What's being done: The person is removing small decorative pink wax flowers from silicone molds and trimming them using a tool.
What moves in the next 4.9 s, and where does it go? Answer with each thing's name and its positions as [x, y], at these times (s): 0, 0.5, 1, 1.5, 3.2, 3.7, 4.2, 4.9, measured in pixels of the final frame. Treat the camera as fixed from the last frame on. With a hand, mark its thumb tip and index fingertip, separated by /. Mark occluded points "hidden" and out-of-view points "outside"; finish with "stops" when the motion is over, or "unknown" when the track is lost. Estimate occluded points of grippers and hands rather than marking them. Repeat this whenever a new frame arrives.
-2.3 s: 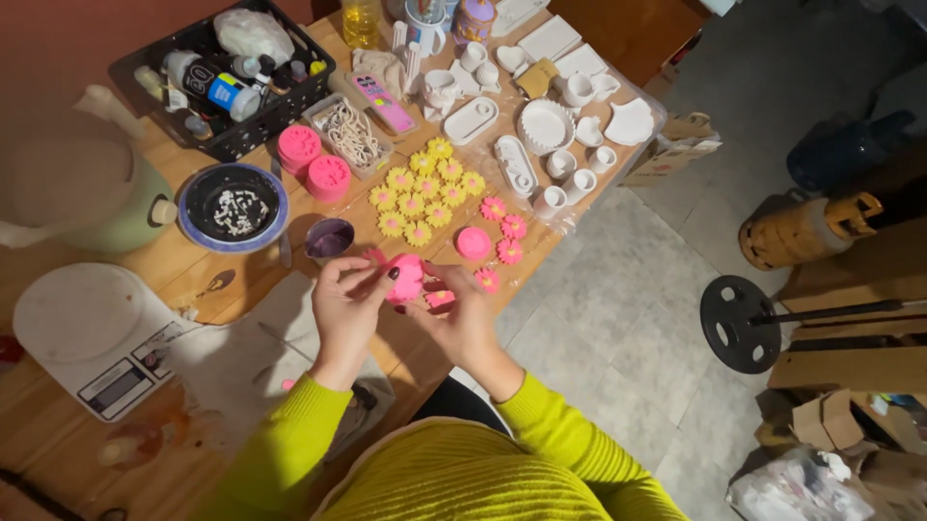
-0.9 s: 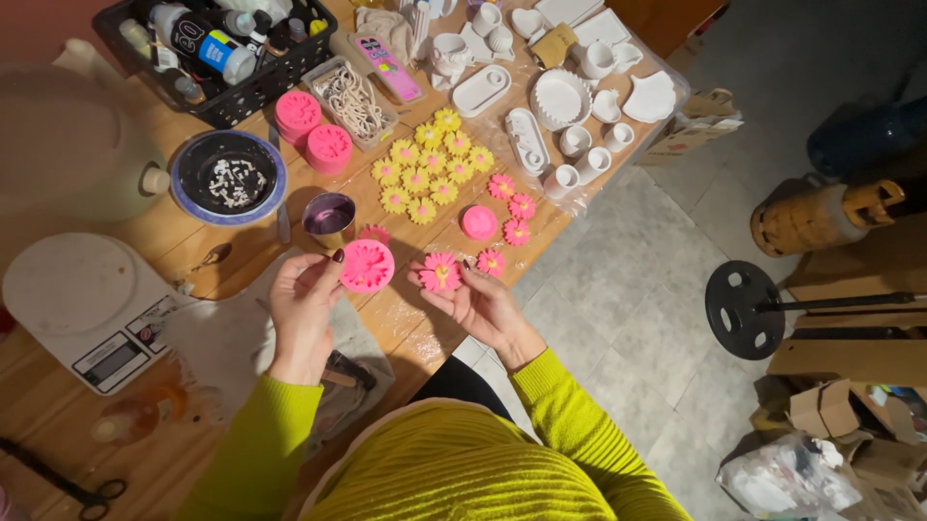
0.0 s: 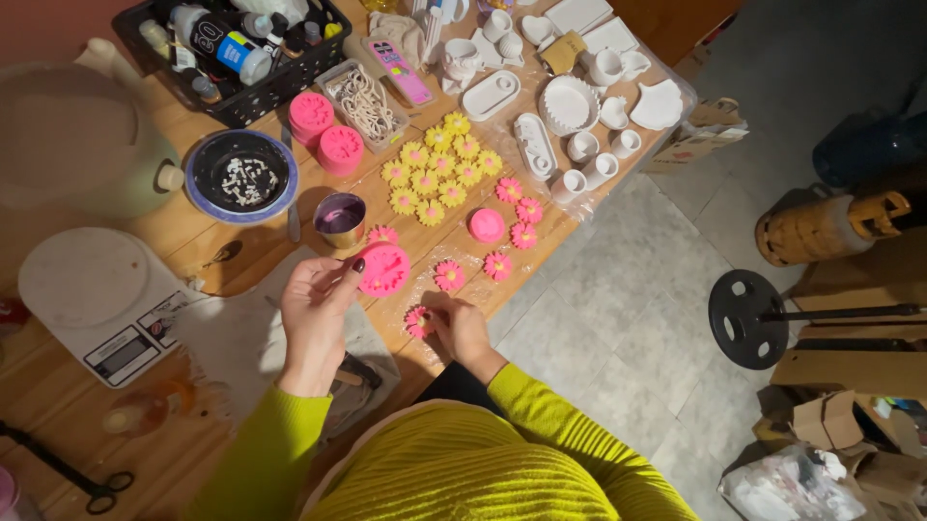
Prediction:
pink silicone flower mold: [381, 269] [406, 280] [417, 272] [418, 274] [291, 410] [278, 415] [265, 421] [410, 272]
left hand: [354, 271]/[339, 266] [389, 282]/[371, 255] [393, 293]/[377, 264] [393, 295]/[380, 272] [285, 438]/[270, 431] unknown
right hand: [431, 317]/[432, 310] [412, 294]/[407, 279] [420, 295]/[440, 298] [420, 308]/[424, 284] [19, 379]/[11, 375] outside outside [588, 288]/[583, 282]

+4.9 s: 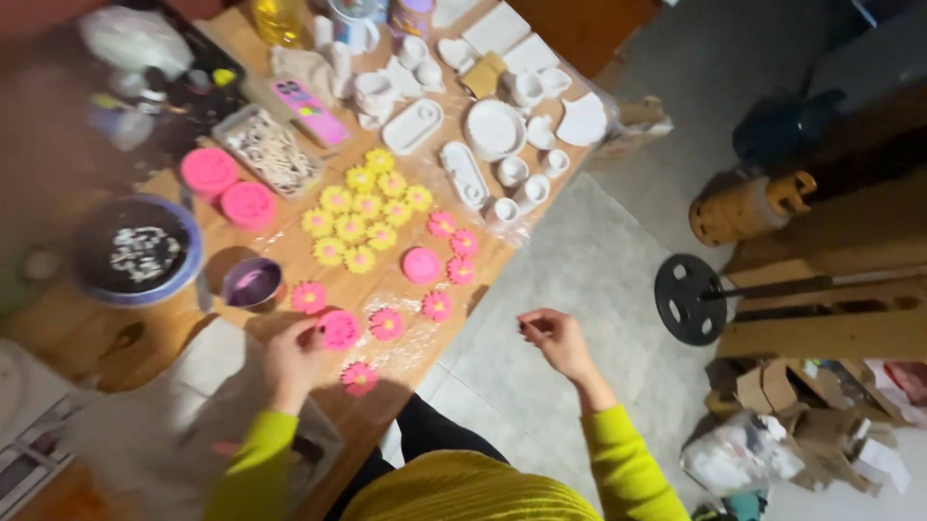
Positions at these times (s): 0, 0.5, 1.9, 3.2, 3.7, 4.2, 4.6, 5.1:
pink silicone flower mold: [420, 265] [416, 256] [321, 408] [308, 424] [303, 382] [301, 403] [297, 367] [308, 385]
left hand: [318, 331]/[313, 322] [292, 357]/[284, 338] [284, 437]/[288, 417] [257, 413]/[281, 390] [252, 408]/[250, 388] [244, 395]/[270, 384] [245, 386]/[269, 358] [275, 401]/[245, 366]
right hand: [525, 325]/[520, 318] [416, 277]/[424, 233] [337, 411]/[323, 396] [321, 426]/[299, 392] [316, 387]/[305, 363] [314, 411]/[300, 390] [319, 379]/[302, 355] [323, 388]/[310, 361]

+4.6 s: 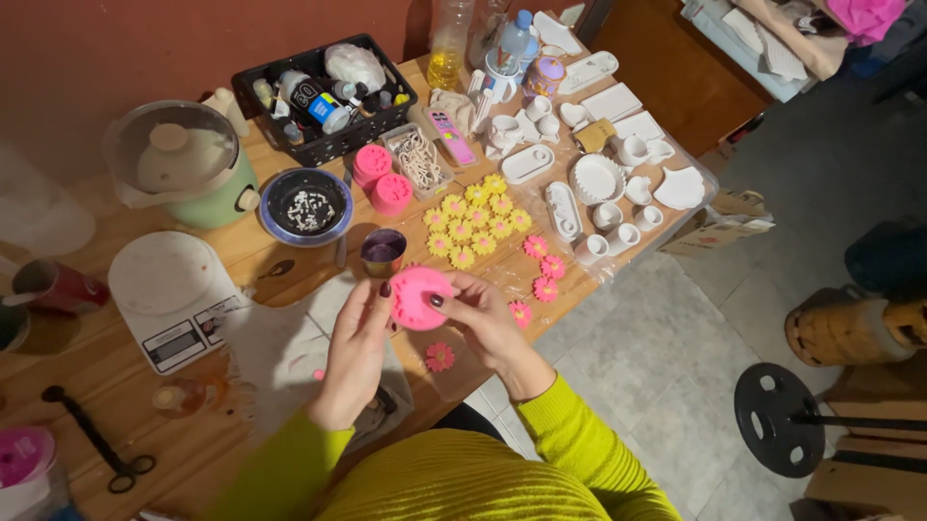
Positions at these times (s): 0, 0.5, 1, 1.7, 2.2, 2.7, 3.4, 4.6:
pink silicone flower mold: [420, 298] [428, 309] [430, 319] [429, 306] [427, 310] [429, 302] [425, 294] [421, 287]
left hand: [387, 294]/[404, 283] [408, 305]/[395, 274] [396, 308]/[394, 279] [408, 303]/[387, 275] [391, 296]/[390, 279] [405, 292]/[392, 269] [391, 294]/[381, 277] [332, 275]/[335, 267]

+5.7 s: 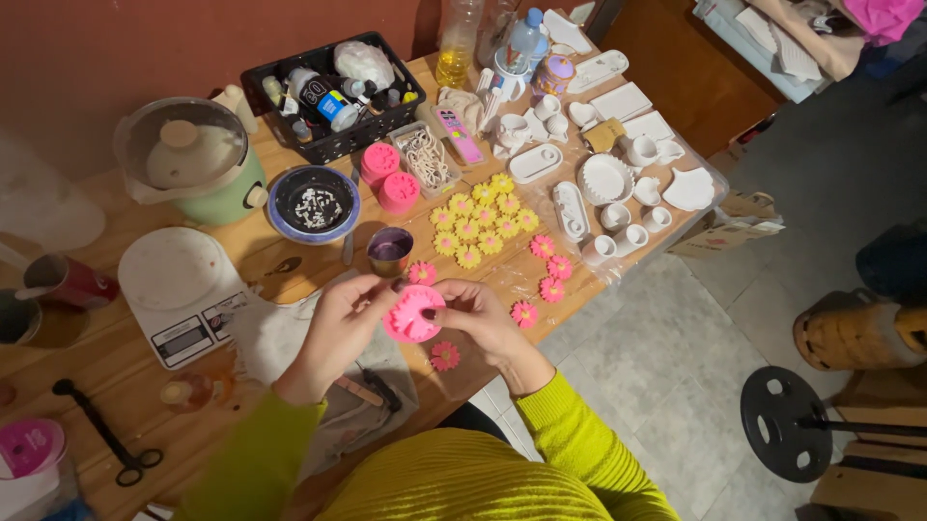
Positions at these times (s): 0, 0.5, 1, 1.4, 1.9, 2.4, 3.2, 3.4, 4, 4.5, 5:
pink silicone flower mold: [430, 317] [430, 317] [430, 317] [430, 317] [430, 317] [430, 317] [430, 317] [430, 317] [430, 315] [396, 173] [391, 181]
pink silicone flower mold: [413, 313] [413, 303] [417, 318] [416, 300] [422, 301] [391, 294] [381, 315] [392, 312] [388, 315] [351, 153] [364, 146]
pink wax flower: hidden hidden hidden hidden hidden [437, 300] [511, 282] stops
left hand: [395, 293]/[404, 294] [384, 294]/[401, 285] [399, 296]/[403, 276] [395, 293]/[382, 278] [407, 302]/[387, 292] [374, 292]/[355, 283] [364, 304]/[360, 299] [378, 298]/[376, 293] [371, 306]/[369, 300] [331, 149]/[330, 149] [356, 155]/[344, 145]
right hand: [431, 318]/[422, 302] [442, 306]/[425, 293] [441, 304]/[433, 296] [418, 324]/[441, 283] [407, 324]/[431, 272] [433, 310]/[432, 281] [517, 275]/[515, 270] [514, 275]/[515, 270] [424, 319]/[441, 283] [392, 183]/[404, 140] [463, 255]/[464, 236]

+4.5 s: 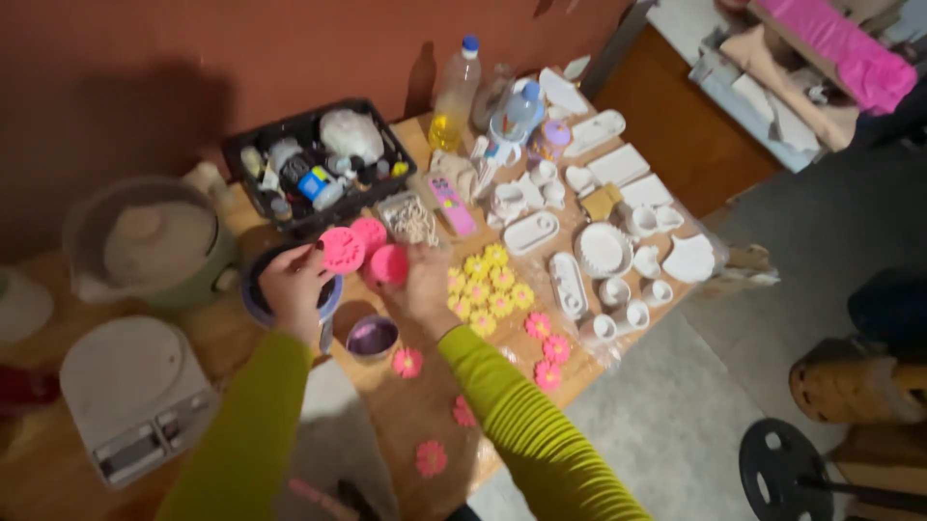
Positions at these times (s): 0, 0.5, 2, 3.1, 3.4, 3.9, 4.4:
pink silicone flower mold: [340, 249] [358, 238] stops
pink wax flower: [463, 411] [463, 411] [463, 411] [470, 424] [508, 454] [465, 479] [460, 462]
black wick trimmer: hidden hidden outside [612, 456] [565, 422] [555, 480] outside
left hand: [318, 250]/[318, 247] [345, 266]/[333, 257] outside [487, 442]/[477, 412] [531, 482]/[523, 442] outside/[473, 486] outside/[478, 482]
right hand: [384, 289]/[398, 245] [460, 370]/[461, 348] outside [602, 504]/[596, 498] [537, 457]/[543, 447] [546, 496]/[547, 472] outside

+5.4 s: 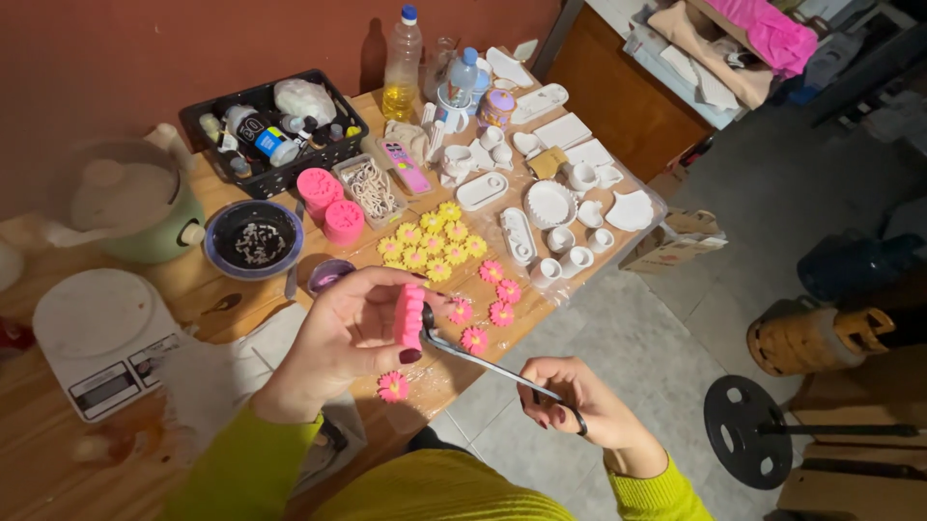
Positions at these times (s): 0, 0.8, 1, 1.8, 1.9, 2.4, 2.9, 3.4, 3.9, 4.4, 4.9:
pink wax flower: [410, 318] [450, 301] [450, 301] [444, 294] [442, 296] [417, 292] [413, 345] [396, 343] stops
black wick trimmer: [500, 370] [534, 341] [531, 341] [517, 333] [515, 333] [539, 311] [532, 333] [461, 329] [383, 367] [386, 377] [413, 378]
left hand: [408, 353]/[418, 284] [445, 331]/[462, 268] [442, 328]/[462, 268] [437, 316]/[453, 268] [436, 316]/[453, 270] [421, 304]/[424, 272] [420, 355]/[411, 328] [389, 331]/[389, 317] [323, 376]/[322, 368] outside [246, 353]/[250, 350]
right hand: [558, 421]/[533, 409] [568, 410]/[584, 335] [560, 405]/[585, 332] [547, 387]/[580, 350] [545, 381]/[579, 349] [553, 351]/[574, 344] [554, 368]/[575, 359] [494, 346]/[506, 333] [419, 371]/[415, 335] [419, 390]/[425, 360] [457, 402]/[452, 402]

